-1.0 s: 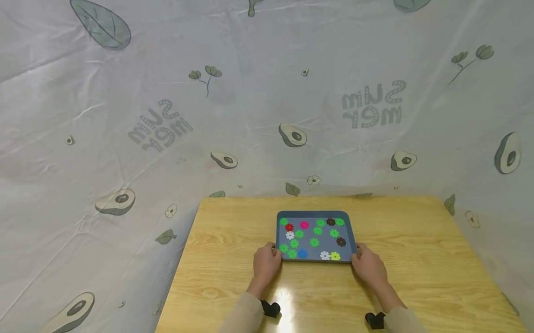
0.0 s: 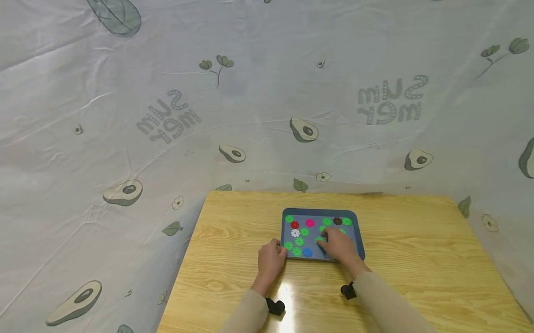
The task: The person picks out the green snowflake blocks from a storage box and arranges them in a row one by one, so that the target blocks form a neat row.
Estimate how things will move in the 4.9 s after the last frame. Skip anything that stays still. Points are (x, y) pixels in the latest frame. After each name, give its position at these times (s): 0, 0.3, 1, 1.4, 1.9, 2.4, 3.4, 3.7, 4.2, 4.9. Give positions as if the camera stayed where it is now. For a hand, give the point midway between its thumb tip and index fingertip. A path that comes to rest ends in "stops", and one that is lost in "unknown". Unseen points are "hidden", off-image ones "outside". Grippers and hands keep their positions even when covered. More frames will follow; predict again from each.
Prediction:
green snowflake block: (320, 240) (320, 240) (298, 263) (290, 274) stops
green snowflake block: (288, 246) (288, 246) (288, 246) (288, 246) (288, 246) (288, 246) (289, 244) (289, 244) (300, 244) (303, 276)
right hand: (324, 238) (325, 240) (303, 261) (295, 273) (297, 272) (300, 249) (294, 245) (295, 244) (304, 244) (307, 275)

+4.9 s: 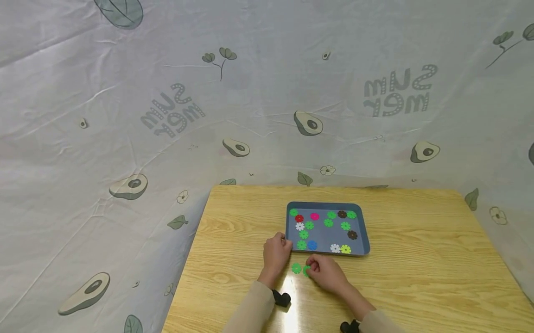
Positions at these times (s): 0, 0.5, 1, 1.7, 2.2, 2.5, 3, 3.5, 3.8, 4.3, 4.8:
green snowflake block: (304, 235) (304, 235) (304, 235) (303, 235) (303, 235) (305, 232) (311, 246) (317, 265) (317, 267) stops
right hand: (311, 268) (311, 267) (311, 243) (309, 235) (309, 236) (310, 232) (317, 246) (323, 264) (323, 266) (321, 263) (314, 240)

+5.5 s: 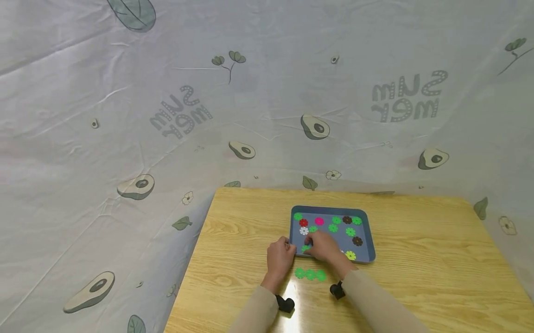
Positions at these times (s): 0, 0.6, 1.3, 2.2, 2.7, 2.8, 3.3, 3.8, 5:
green snowflake block: (306, 249) (306, 247) (325, 257) (332, 273) stops
right hand: (310, 249) (311, 246) (331, 254) (336, 273) (333, 266) (332, 258) (324, 234) (320, 232) (320, 230)

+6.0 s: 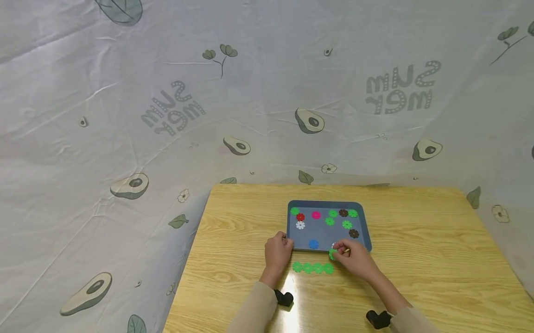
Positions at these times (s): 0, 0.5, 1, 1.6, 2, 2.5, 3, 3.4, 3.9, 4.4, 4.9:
green snowflake block: (332, 254) (339, 265) stops
green snowflake block: (295, 211) (295, 211) (295, 211) (295, 211) (295, 211) (295, 211) (294, 210) (294, 211) (293, 212) (304, 219) (338, 247)
right hand: (338, 252) (344, 264) (342, 266) (335, 249) (319, 225) (305, 211) (299, 209) (300, 211) (298, 212) (309, 219) (343, 246)

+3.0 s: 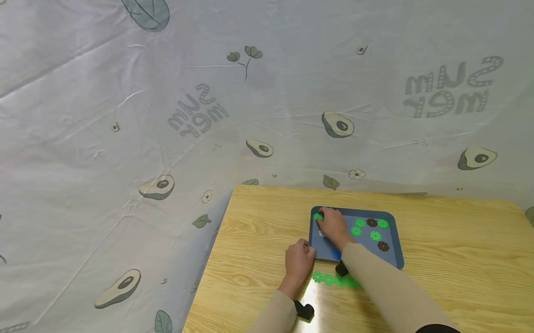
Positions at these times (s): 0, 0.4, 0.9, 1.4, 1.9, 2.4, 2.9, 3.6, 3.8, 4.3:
green snowflake block: (318, 216) (318, 217) (316, 219) (329, 228) (365, 262) (379, 282) stops
right hand: (322, 215) (324, 218) (322, 219) (334, 228) (371, 260) (383, 281) (380, 282) (381, 255) (375, 241) (360, 229)

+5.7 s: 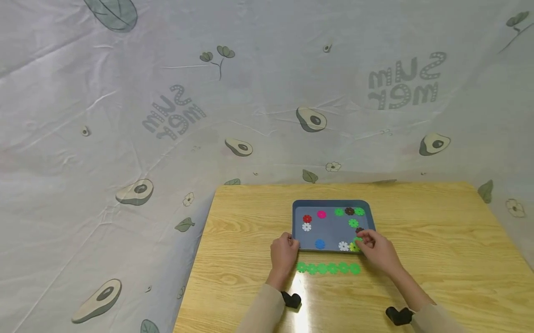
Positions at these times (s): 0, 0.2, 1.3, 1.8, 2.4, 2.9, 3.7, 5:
green snowflake block: (357, 243) (362, 257) (366, 269) stops
green snowflake block: (339, 212) (339, 212) (339, 212) (339, 212) (339, 212) (340, 213) (365, 242) (377, 269)
right hand: (361, 239) (365, 253) (367, 259) (350, 219) (344, 211) (346, 213) (370, 239) (379, 256)

